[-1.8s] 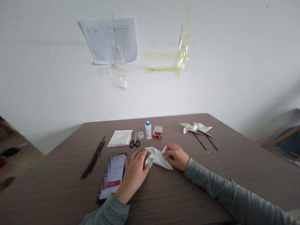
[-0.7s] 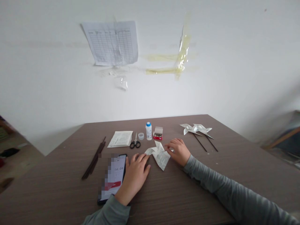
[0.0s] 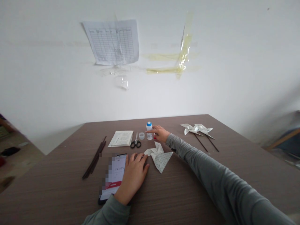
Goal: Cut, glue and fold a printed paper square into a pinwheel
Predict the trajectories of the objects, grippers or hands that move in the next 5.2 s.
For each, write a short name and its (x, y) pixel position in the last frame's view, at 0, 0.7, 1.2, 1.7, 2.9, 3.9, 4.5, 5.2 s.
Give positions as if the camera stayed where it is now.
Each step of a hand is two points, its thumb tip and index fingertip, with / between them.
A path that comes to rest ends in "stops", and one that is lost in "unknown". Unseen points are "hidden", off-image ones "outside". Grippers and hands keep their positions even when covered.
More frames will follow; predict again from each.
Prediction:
glue bottle with blue top: (150, 131) (158, 129) (170, 137) (170, 138) (164, 145) (169, 140) (170, 136) (170, 137)
right hand: (155, 135)/(144, 133) (161, 131)/(152, 130) (172, 139)/(164, 131) (162, 143)/(163, 142) (158, 151)/(163, 151) (165, 143)/(163, 135) (169, 138)/(167, 137) (167, 140)/(172, 135)

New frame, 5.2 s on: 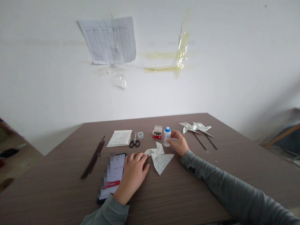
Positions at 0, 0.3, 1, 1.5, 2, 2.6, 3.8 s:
glue bottle with blue top: (167, 136) (167, 136) (148, 128) stops
right hand: (165, 139)/(170, 134) (164, 138)/(167, 133) (146, 131)/(148, 125) (146, 132)/(146, 128) (151, 133)/(149, 128) (162, 157)/(160, 158) (166, 159)/(158, 158)

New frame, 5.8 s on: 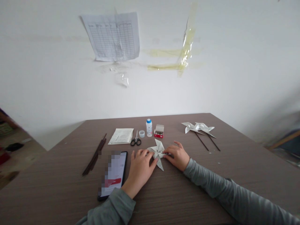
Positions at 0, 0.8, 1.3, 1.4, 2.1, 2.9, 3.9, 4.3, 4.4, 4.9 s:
left hand: (153, 159)/(154, 155) (155, 161)/(159, 153) (154, 161)/(159, 153) (154, 161)/(159, 153) (155, 161)/(159, 152) (155, 162)/(158, 151) (155, 162)/(159, 152) (155, 162)/(158, 151) (155, 162)/(158, 151) (156, 162)/(160, 153)

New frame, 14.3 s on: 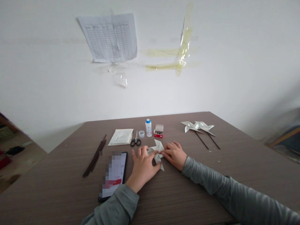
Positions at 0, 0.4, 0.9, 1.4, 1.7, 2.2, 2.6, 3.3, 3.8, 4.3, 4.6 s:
left hand: (156, 162)/(158, 153) (155, 163)/(158, 155) (155, 163)/(158, 155) (154, 163)/(156, 153) (154, 161)/(155, 149) (153, 161)/(154, 149) (153, 162)/(154, 149) (152, 162)/(154, 150) (153, 162)/(153, 149) (150, 159)/(151, 149) (147, 158)/(148, 148)
right hand: (162, 152)/(160, 156) (162, 152)/(160, 155) (162, 152)/(162, 157) (162, 151)/(161, 156) (162, 149)/(162, 154) (162, 153)/(159, 153) (162, 153)/(159, 155) (162, 151)/(159, 153) (162, 149)/(159, 151) (165, 136)/(163, 137) (162, 131)/(160, 131)

